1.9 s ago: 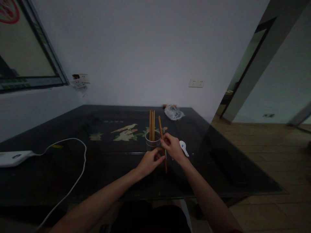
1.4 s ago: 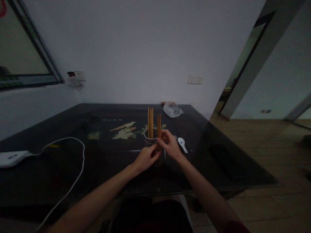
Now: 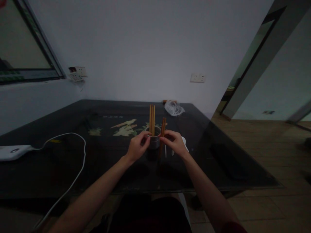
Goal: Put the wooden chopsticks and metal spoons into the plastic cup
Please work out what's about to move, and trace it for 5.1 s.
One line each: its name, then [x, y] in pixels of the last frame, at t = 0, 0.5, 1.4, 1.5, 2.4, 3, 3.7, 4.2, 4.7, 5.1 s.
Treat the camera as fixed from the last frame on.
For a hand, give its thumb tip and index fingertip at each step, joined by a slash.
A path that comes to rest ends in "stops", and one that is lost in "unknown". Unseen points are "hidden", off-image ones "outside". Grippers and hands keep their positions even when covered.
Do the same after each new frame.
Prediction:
pair of wooden chopsticks: [163, 135] [166, 131] [170, 106] [166, 107] [157, 120] [156, 121] hidden hidden hidden hidden
long thin metal spoon: [166, 149] [166, 149] [166, 149] [166, 149] [166, 149] [166, 149] [166, 149] [166, 149] [166, 149] [163, 141]
right hand: [159, 138]/[159, 138] [162, 136]/[163, 137] [168, 103]/[169, 108] [164, 104]/[166, 109] [155, 120]/[157, 124] [155, 121]/[157, 124] [177, 128]/[176, 130] [178, 130]/[177, 133] [169, 137]/[169, 139] [164, 139]/[167, 138]

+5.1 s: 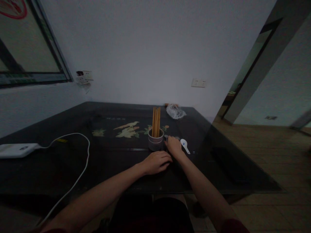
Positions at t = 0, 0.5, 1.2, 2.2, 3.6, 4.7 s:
long thin metal spoon: [166, 140] [168, 141] [165, 135] [156, 132] [152, 126] [151, 128]
left hand: [168, 165]/[174, 163] [167, 164]/[173, 163] [160, 137]/[161, 135] [157, 133]/[156, 133] [152, 126]/[151, 127] [149, 127]/[149, 128]
right hand: [165, 141]/[168, 140] [168, 140]/[169, 141] [165, 136]/[166, 138] [157, 142]/[157, 142] [154, 148]/[158, 136] [155, 148]/[158, 136]

